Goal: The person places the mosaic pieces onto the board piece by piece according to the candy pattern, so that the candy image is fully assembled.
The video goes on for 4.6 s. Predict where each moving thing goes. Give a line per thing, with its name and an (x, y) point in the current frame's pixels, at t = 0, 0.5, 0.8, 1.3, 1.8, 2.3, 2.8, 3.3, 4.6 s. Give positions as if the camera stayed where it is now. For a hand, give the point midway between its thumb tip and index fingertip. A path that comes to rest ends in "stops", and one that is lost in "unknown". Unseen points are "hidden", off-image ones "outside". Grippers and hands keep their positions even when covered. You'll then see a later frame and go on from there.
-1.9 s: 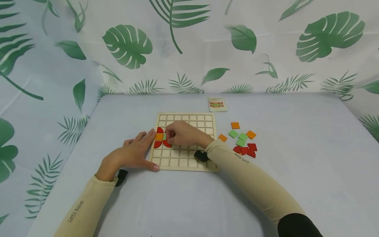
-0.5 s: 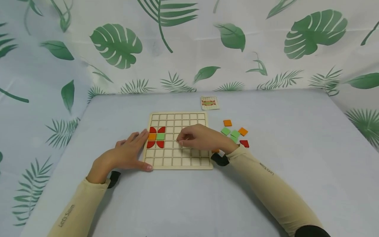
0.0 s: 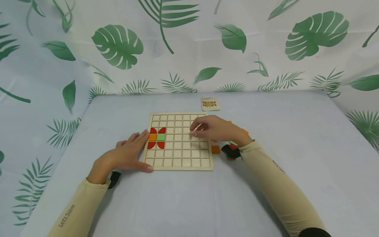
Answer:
orange square tile: (229, 122) (229, 122) (229, 122) (226, 124) (224, 123) (204, 124) (181, 129) (169, 128) (169, 130)
right hand: (199, 134) (223, 123) (230, 123) (233, 125) (231, 123) (212, 124) (189, 128) (176, 126) (182, 133)

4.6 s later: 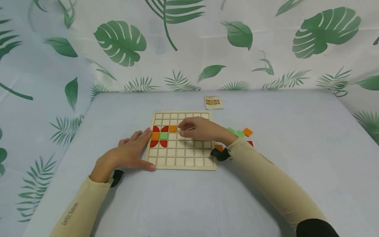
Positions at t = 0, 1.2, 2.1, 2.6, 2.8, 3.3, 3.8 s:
green square tile: (230, 132) (230, 132) (224, 126) (201, 128) (192, 130) (177, 128) (172, 134)
right hand: (185, 132) (231, 129) (230, 125) (209, 126) (202, 128) (185, 126) (180, 132)

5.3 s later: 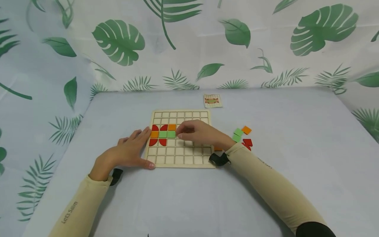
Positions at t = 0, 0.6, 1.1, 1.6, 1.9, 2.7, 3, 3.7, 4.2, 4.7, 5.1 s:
orange square tile: (218, 135) (218, 135) (218, 135) (218, 135) (218, 135) (217, 133) (217, 132) (203, 135) (188, 137) (173, 137) (171, 141)
right hand: (183, 135) (186, 134) (220, 126) (224, 135) (224, 135) (223, 134) (222, 132) (212, 133) (196, 135) (182, 135) (180, 138)

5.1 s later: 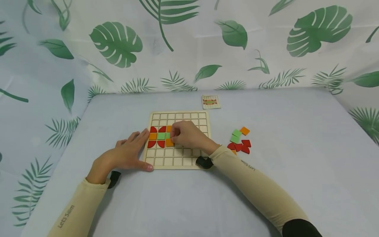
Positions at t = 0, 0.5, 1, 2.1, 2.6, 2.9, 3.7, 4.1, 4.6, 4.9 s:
orange square tile: (217, 148) (217, 148) (217, 148) (217, 148) (216, 147) (215, 138) (209, 133) (195, 129) (181, 127) (180, 127)
right hand: (179, 139) (178, 142) (179, 143) (215, 136) (221, 143) (221, 139) (216, 131) (204, 128) (190, 125) (189, 125)

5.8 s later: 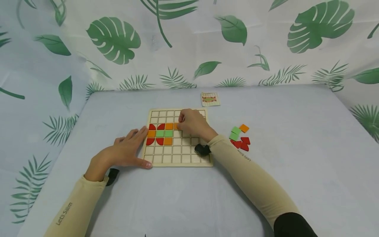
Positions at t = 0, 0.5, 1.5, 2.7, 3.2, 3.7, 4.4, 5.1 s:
green square tile: (236, 130) (236, 130) (236, 130) (224, 124) (208, 124) (191, 128) (179, 130) (177, 133)
right hand: (185, 124) (191, 126) (238, 126) (230, 123) (216, 123) (200, 126) (188, 129) (187, 132)

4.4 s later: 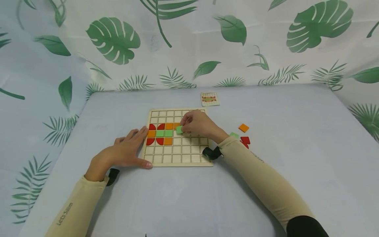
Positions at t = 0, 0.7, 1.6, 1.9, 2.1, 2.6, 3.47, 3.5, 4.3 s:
orange square tile: (243, 128) (243, 128) (243, 128) (243, 128) (243, 128) (243, 128) (241, 124) (241, 124) (210, 124)
right hand: (188, 129) (187, 132) (193, 136) (204, 127) (216, 123) (241, 121) (248, 125) (248, 124) (219, 122)

